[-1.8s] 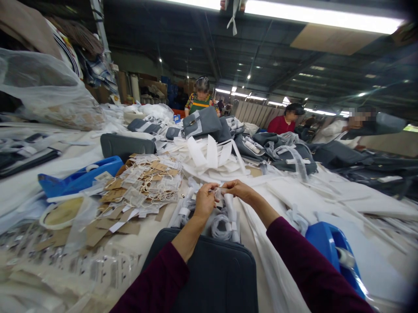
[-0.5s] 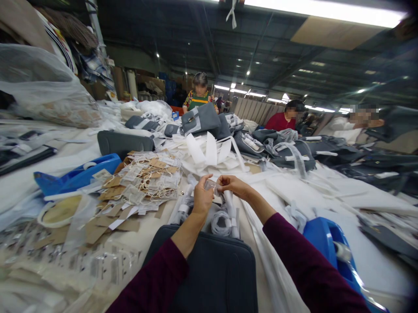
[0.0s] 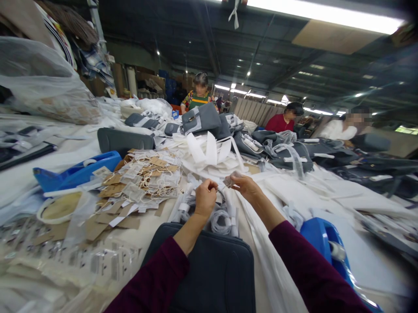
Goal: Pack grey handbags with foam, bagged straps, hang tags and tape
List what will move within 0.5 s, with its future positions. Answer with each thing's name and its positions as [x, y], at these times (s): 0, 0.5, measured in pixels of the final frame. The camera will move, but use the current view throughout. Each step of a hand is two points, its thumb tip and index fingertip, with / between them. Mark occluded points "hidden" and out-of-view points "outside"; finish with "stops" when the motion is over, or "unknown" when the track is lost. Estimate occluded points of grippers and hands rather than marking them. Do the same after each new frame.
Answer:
hang tag with small clear pouch: [231, 181] [243, 186]
left hand: [213, 190]/[218, 187] [215, 197]/[223, 195]
right hand: [230, 178]/[229, 178] [246, 179]/[246, 181]

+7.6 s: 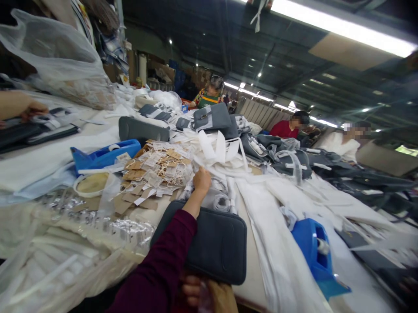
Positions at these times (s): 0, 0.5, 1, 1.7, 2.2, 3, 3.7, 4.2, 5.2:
translucent wrapping strip: [205, 297] [190, 288] [215, 180] [213, 190] [206, 207] [206, 215] [207, 219] [206, 219] [202, 234]
left hand: [207, 172]/[208, 172] [217, 175]/[215, 172] [220, 174]/[216, 171] [213, 168]/[216, 175] [221, 182]/[222, 188] [203, 194]/[213, 193] [210, 191]/[214, 191] [206, 194]/[218, 200] [192, 255]/[205, 247]
right hand: [193, 277]/[188, 278] [190, 279]/[189, 278] [212, 187]/[217, 182] [212, 190]/[208, 185] [205, 223]/[196, 214] [204, 241]/[192, 231] [204, 243]/[192, 232] [203, 252]/[190, 238] [196, 311]/[186, 300]

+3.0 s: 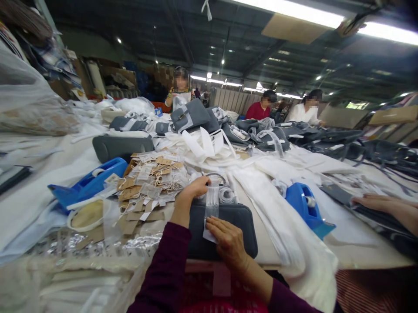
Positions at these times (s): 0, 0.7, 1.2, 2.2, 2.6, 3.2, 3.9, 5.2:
translucent wrapping strip: [212, 209] [213, 212] [212, 212] [213, 226] [213, 225] [212, 217] [213, 212] [215, 219]
left hand: [203, 191]/[212, 187] [208, 187]/[212, 186] [206, 191]/[218, 192] [209, 247]/[219, 237] [211, 249]/[219, 236] [203, 247]/[219, 234] [205, 250]/[213, 220] [199, 244]/[215, 243]
right hand: [217, 232]/[204, 227] [217, 233]/[204, 227] [218, 241]/[204, 234] [228, 289]/[216, 285] [212, 293]/[204, 290] [213, 237]/[213, 243] [214, 232]/[216, 233] [326, 206]/[325, 209]

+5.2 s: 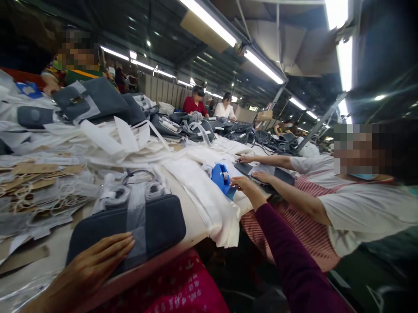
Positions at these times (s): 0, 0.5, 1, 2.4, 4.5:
translucent wrapping strip: [137, 222] [140, 219] [127, 230] [123, 252] [141, 230]
piece of clear tape: hidden [236, 194] [243, 206] [126, 239] hidden
left hand: [115, 260]/[136, 248] [114, 258]/[136, 247] [119, 259]/[137, 248] [121, 266]/[134, 256] [94, 251]/[100, 229]
right hand: [231, 177]/[231, 179] [236, 193]/[237, 194] [248, 206]/[246, 210] [120, 237]/[126, 238] [214, 272]/[208, 262]

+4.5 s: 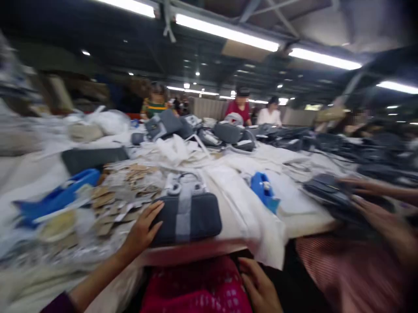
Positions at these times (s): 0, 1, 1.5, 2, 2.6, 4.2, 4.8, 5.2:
dark grey handbag with wrapped straps: [185, 217] [188, 225] hidden hidden [199, 224] [204, 220] [190, 217] hidden
left hand: [161, 221]/[164, 208] [161, 238]/[155, 227] [150, 194]/[159, 188] [144, 191]/[157, 192] [210, 192]/[222, 190] [221, 203]/[217, 206] [218, 206]/[217, 207] [218, 198]/[216, 200]

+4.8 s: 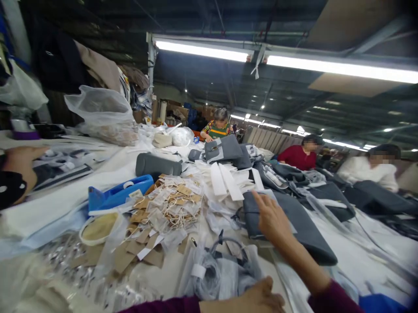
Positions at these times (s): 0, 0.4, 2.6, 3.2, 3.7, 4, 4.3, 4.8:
dark grey handbag with wrapped straps: [225, 304] hidden outside outside outside outside outside hidden
white foam strip: [257, 180] [257, 179] hidden outside hidden hidden hidden hidden
left hand: outside [285, 302]/[282, 307] outside outside outside outside outside unknown
right hand: [268, 216]/[255, 198] [247, 191]/[243, 188] unknown

